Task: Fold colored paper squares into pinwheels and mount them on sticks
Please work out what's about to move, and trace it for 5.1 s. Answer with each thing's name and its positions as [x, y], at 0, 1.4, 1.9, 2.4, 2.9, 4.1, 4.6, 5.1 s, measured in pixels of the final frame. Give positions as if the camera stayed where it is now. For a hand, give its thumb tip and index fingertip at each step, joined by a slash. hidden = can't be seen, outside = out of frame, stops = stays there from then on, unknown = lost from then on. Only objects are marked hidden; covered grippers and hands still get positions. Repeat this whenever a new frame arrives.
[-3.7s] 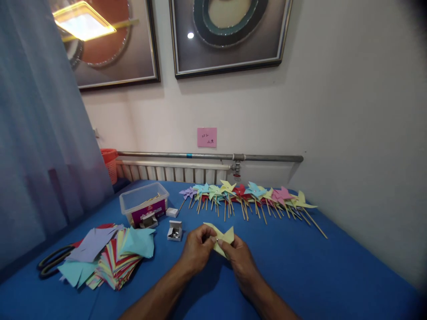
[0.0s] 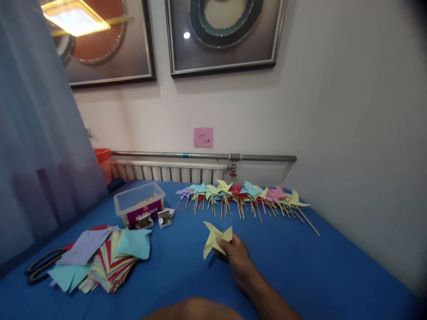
yellow paper pinwheel: [217, 239] [216, 240] [216, 239] [216, 239] [219, 237] [221, 233] [225, 230] [224, 229]
wooden stick: hidden hidden hidden hidden [187, 217] [197, 223] hidden hidden
right hand: [216, 237]/[218, 234] [214, 236]/[215, 235] [215, 236]/[216, 234] [214, 236]/[214, 234] [216, 234]/[217, 232] [219, 232]/[221, 230] [223, 229]/[228, 229] [222, 229]/[226, 229]

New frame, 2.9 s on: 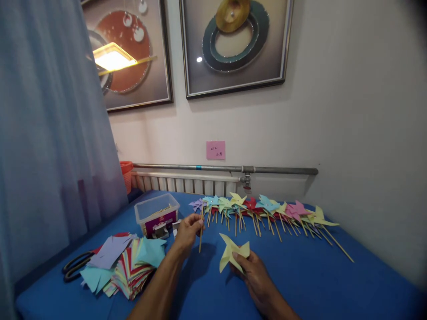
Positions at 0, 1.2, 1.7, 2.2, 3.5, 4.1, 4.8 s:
yellow paper pinwheel: [234, 252] [235, 248] [240, 245] stops
wooden stick: [201, 229] [210, 236] hidden hidden [226, 250] hidden hidden
left hand: [204, 219]/[203, 220] [210, 233]/[212, 228] unknown
right hand: [230, 249]/[231, 247] [233, 247]/[236, 245] [237, 244]/[242, 244] stops

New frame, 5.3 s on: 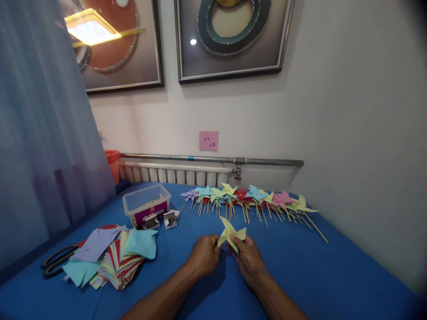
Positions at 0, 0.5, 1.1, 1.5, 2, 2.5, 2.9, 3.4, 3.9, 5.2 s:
yellow paper pinwheel: [230, 234] [231, 233] [237, 230] [224, 215] [212, 209] [213, 210] [220, 208] [293, 195] [290, 198] [291, 198]
wooden stick: hidden hidden [221, 243] [217, 231] [215, 232] [215, 232] [225, 230] [300, 215] [296, 215] [295, 217]
left hand: [218, 243]/[220, 252] [220, 244]/[221, 252] [216, 246]/[218, 249] [214, 239]/[213, 242] [219, 237]/[214, 239] [218, 238]/[214, 240] [222, 238]/[216, 241] [224, 243]/[219, 246] [224, 246]/[219, 248] [196, 224]/[189, 223]
right hand: [227, 233]/[231, 233] [227, 232]/[232, 232] [235, 229]/[239, 229] [236, 225]/[238, 229] [216, 247]/[218, 249] [218, 249]/[218, 249] [229, 244]/[229, 245] [304, 220]/[300, 222] [293, 217]/[292, 219] [209, 249]/[217, 264]

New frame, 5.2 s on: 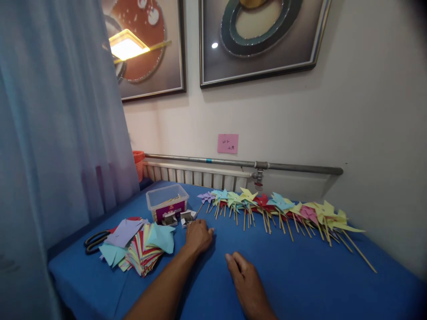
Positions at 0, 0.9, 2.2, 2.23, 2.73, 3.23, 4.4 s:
light blue paper square: [161, 237] [161, 237] [217, 224] [222, 226] [239, 246] [243, 248] [242, 249]
left hand: [212, 227]/[206, 225] [211, 236]/[209, 234] [212, 219]/[207, 224] [217, 220]/[211, 224] [236, 241]/[230, 243] [236, 241]/[231, 241] [234, 247]/[238, 248]
right hand: [226, 253]/[234, 271] [227, 251]/[235, 269] [244, 236]/[236, 240] [248, 234]/[237, 237] [241, 239]/[236, 239] [242, 240]/[239, 239] unknown

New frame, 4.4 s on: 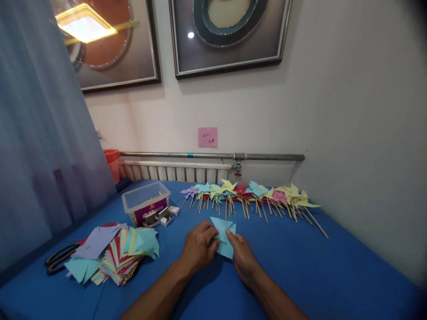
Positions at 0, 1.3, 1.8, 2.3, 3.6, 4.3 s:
left hand: [216, 238]/[220, 237] [213, 234]/[214, 234] [214, 228]/[213, 231] [216, 234]/[211, 238] stops

